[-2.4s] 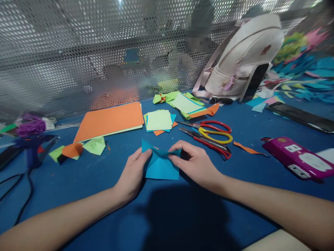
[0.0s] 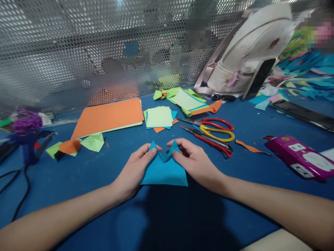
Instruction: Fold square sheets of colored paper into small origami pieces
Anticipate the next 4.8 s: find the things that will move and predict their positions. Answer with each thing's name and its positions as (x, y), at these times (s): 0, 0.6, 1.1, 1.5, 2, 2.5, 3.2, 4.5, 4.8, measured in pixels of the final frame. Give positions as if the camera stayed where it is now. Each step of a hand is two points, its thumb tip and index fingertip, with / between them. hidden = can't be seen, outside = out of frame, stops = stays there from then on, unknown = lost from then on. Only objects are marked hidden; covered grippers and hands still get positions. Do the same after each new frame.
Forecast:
blue origami paper: (164, 167) (165, 175) (166, 176) (166, 177) (165, 178) (165, 179) (166, 179) (165, 177) (167, 180)
left hand: (160, 148)/(161, 152) (165, 154)/(163, 160) (167, 156)/(166, 159) (168, 157)/(168, 163) (168, 159)/(167, 164) (167, 159)/(165, 165) (167, 161)/(168, 164) (165, 158)/(164, 163) (166, 164)/(167, 164)
right hand: (172, 151)/(168, 149) (169, 157)/(172, 159) (169, 159)/(171, 160) (168, 160)/(173, 160) (168, 161)/(174, 160) (167, 163)/(170, 160) (168, 160)/(174, 159) (165, 162)/(166, 162) (169, 158)/(170, 165)

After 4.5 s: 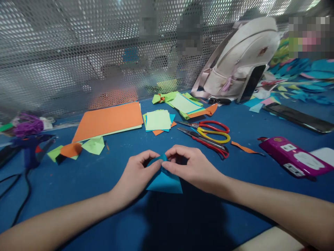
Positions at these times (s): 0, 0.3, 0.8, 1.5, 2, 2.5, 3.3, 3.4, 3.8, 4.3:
blue origami paper: (164, 178) (166, 181) (166, 181) (162, 173) (162, 171) (162, 173) (161, 173) (162, 173) (164, 176) (164, 177)
left hand: (164, 160)/(163, 165) (165, 165)/(166, 165) (163, 168)/(163, 169) (160, 161)/(159, 163) (156, 163)/(158, 160) (160, 163)/(161, 166) (160, 164)/(158, 168) (161, 164)/(157, 168) (159, 167)/(156, 170) (159, 169)/(161, 168)
right hand: (164, 163)/(165, 163) (168, 159)/(168, 166) (167, 159)/(165, 163) (167, 161)/(167, 163) (168, 160)/(169, 162) (166, 162)/(167, 164) (166, 164)/(168, 168) (167, 164)/(169, 170) (167, 165)/(169, 170) (168, 167)/(172, 172)

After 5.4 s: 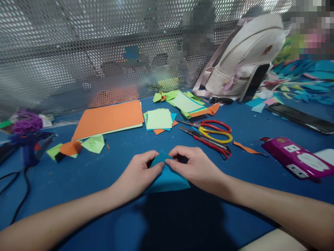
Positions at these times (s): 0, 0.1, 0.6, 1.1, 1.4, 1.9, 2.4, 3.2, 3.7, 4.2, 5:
blue origami paper: (166, 174) (166, 174) (166, 175) (165, 178) (166, 179) (167, 178) (166, 178) (166, 179) (166, 180) (166, 181) (163, 182)
left hand: (163, 163)/(158, 170) (163, 163)/(158, 171) (163, 162)/(156, 170) (162, 162)/(162, 170) (160, 163)/(162, 171) (160, 165)/(166, 168) (161, 167)/(168, 165) (162, 168)/(166, 171) (165, 170)/(167, 172) (162, 173)/(168, 171) (163, 170)/(164, 171)
right hand: (168, 161)/(171, 166) (168, 161)/(172, 166) (170, 163)/(171, 166) (171, 162)/(164, 164) (171, 162)/(161, 164) (174, 163)/(163, 169) (176, 164)/(163, 170) (171, 166)/(165, 166) (173, 169)/(165, 170) (176, 169)/(166, 172) (171, 175)/(162, 172)

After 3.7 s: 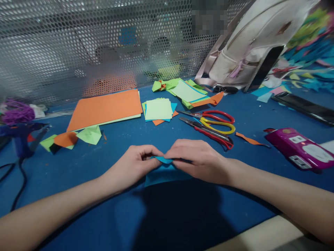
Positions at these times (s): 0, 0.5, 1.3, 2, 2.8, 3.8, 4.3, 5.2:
right hand: (173, 160)/(164, 162) (176, 161)/(165, 164) (171, 166)/(161, 164) (170, 158)/(165, 161) (170, 159)/(168, 164) (171, 161)/(170, 168) stops

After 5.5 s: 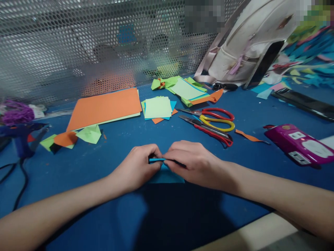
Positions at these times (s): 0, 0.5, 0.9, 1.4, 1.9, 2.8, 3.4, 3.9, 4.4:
blue origami paper: (165, 172) (164, 174) (164, 174) (166, 169) (166, 171) (164, 170) (165, 165) (164, 165) (164, 152)
left hand: (158, 162)/(161, 165) (159, 163)/(161, 166) (158, 162)/(160, 165) (158, 160)/(160, 163) (160, 160)/(171, 162) (160, 157)/(164, 158) (159, 156)/(162, 155) (158, 153)/(159, 157) (157, 149)/(150, 149)
right hand: (167, 162)/(165, 165) (166, 162)/(166, 166) (166, 164)/(167, 164) (168, 159)/(168, 161) (168, 157)/(168, 162) (167, 158)/(166, 160) (168, 152)/(164, 154) (169, 149)/(164, 151) (170, 150)/(174, 154)

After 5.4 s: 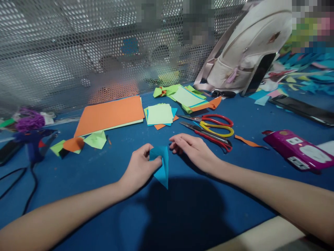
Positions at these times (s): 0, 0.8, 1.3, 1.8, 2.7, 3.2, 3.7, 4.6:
blue origami paper: (162, 165) (161, 161) (159, 162) (166, 153) (164, 159) (170, 160) (167, 159) (163, 159)
left hand: (162, 158)/(156, 159) (158, 159)/(160, 160) (156, 158)/(152, 156) (163, 153)/(161, 151) (156, 151)/(157, 164) (159, 153)/(163, 155) (154, 151)/(156, 159) (157, 154)/(153, 156)
right hand: (174, 139)/(169, 145) (164, 138)/(162, 143) (161, 163)/(154, 151) (166, 149)/(159, 147) (164, 151)/(164, 158) (165, 152)/(170, 159) (163, 152)/(172, 159) (165, 153)/(166, 157)

